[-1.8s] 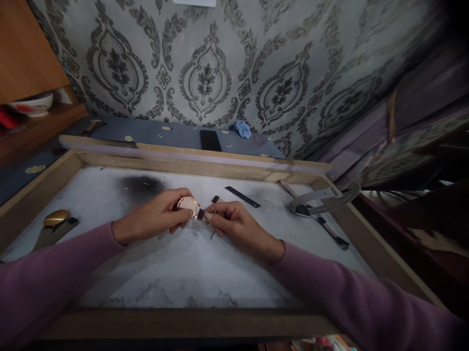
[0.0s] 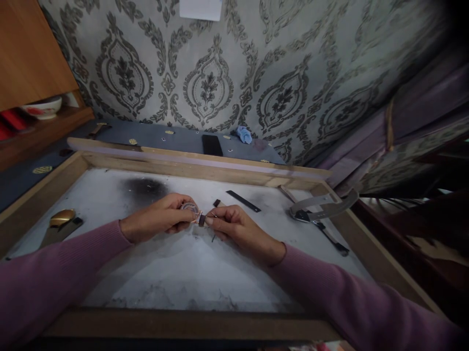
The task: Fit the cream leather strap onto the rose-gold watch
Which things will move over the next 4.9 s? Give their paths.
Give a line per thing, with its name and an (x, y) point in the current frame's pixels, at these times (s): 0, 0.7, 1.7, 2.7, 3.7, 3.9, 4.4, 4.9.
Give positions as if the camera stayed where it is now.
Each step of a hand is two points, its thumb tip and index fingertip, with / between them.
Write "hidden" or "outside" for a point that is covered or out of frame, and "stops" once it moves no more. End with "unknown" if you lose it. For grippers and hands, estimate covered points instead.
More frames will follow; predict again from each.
thin metal spring bar tool: (210, 213) (210, 213) (210, 212) (211, 215) (213, 214) (213, 213) (216, 210) (220, 208)
right hand: (203, 219)/(205, 232) (203, 219)/(205, 232) (203, 218)/(207, 231) (205, 218)/(216, 234) (206, 219)/(212, 234) (205, 218)/(213, 234) (208, 215)/(209, 229) (210, 212)/(204, 211)

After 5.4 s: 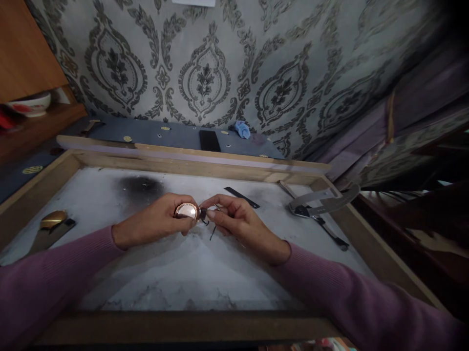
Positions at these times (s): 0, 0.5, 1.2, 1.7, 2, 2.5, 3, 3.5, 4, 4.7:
left hand: (194, 224)/(190, 227) (200, 221)/(197, 225) stops

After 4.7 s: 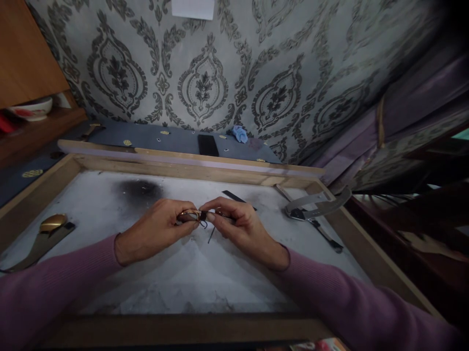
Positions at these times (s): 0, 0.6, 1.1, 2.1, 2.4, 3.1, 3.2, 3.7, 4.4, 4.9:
rose-gold watch case: (189, 215) (189, 214) (191, 214) (190, 214) (189, 214) (189, 212) (189, 211) (187, 210) (182, 206) (183, 207)
long cream leather strap: (204, 215) (205, 212) (207, 211) (205, 212) (205, 213) (204, 214) (204, 213) (204, 214) (215, 222) (212, 223)
left hand: (197, 221)/(187, 231) (196, 217)/(191, 229) (198, 218)/(190, 229) (198, 219)/(182, 227) (198, 219)/(185, 228) (206, 220)/(191, 227) (206, 219)/(191, 227) (205, 215)/(192, 226) (200, 213)/(185, 225) (199, 216)/(186, 226)
right hand: (207, 215)/(200, 215) (208, 210)/(202, 210) (208, 209)/(203, 209) (208, 212)/(201, 212) (209, 213)/(201, 213) (207, 214)/(200, 213) (206, 214)/(199, 214) (204, 214)/(199, 213) (212, 206)/(208, 198) (211, 209)/(202, 213)

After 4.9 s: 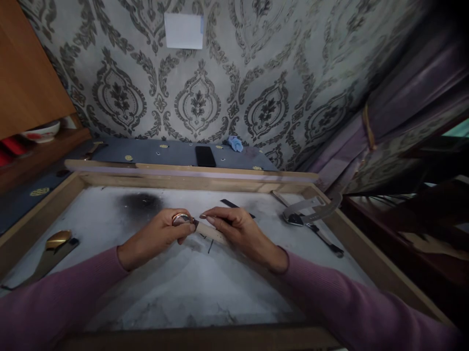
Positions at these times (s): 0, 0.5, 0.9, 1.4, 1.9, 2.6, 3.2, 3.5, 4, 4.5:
right hand: (208, 219)/(200, 223) (208, 223)/(206, 232) (207, 222)/(205, 232) (202, 225)/(202, 238) (202, 226)/(199, 239) (200, 226)/(200, 238) (200, 226)/(200, 238) (201, 227)/(200, 238) (199, 227)/(200, 241) (202, 229)/(199, 242)

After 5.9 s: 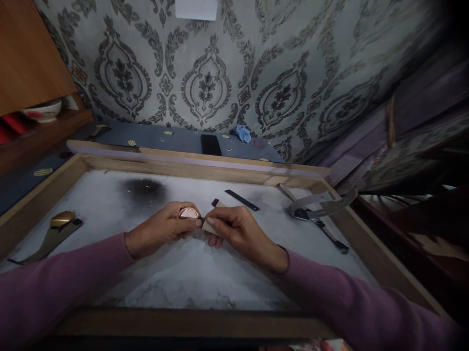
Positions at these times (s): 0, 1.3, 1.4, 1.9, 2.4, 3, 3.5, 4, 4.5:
long cream leather strap: (210, 227) (221, 234) (221, 234) (220, 235) (218, 233) (209, 222) stops
flat black blade: (243, 200) (236, 196) (237, 197) (238, 199) (230, 190) (207, 214) stops
left hand: (205, 223)/(197, 229) (201, 223)/(190, 228) (199, 224)/(191, 228) (201, 223)/(191, 227) (199, 223)/(189, 227) (199, 218)/(186, 223) stops
right hand: (206, 220)/(206, 235) (244, 204)/(246, 201) (244, 205)/(246, 204) (246, 206)/(245, 203) (239, 199)/(237, 202) (225, 222)/(212, 224) (227, 224)/(211, 224) stops

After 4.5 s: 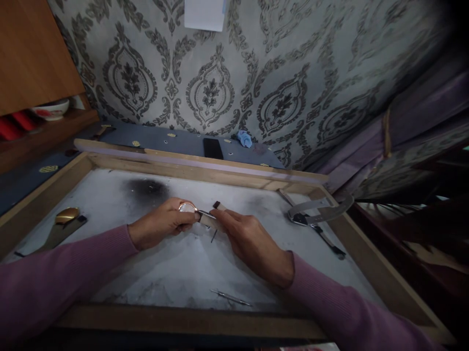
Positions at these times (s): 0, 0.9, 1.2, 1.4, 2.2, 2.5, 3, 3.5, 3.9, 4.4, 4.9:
flat black blade: (208, 214) (207, 216) (207, 216) (207, 216) (224, 196) (229, 203) (231, 203) (243, 212) stops
thin metal spring bar tool: (232, 298) (232, 298) (232, 298) (232, 298) (232, 298) (232, 298) (232, 298) (227, 298) (225, 283) (213, 205) (210, 210)
right hand: (230, 228)/(210, 224) (229, 226)/(206, 222) (229, 225)/(208, 222) (229, 224)/(207, 221) (230, 208)/(225, 209) (239, 205)/(235, 210) (239, 207)/(238, 211) (237, 288)/(242, 301) (243, 284)/(238, 291) (218, 208)/(216, 216) (215, 212)/(213, 221)

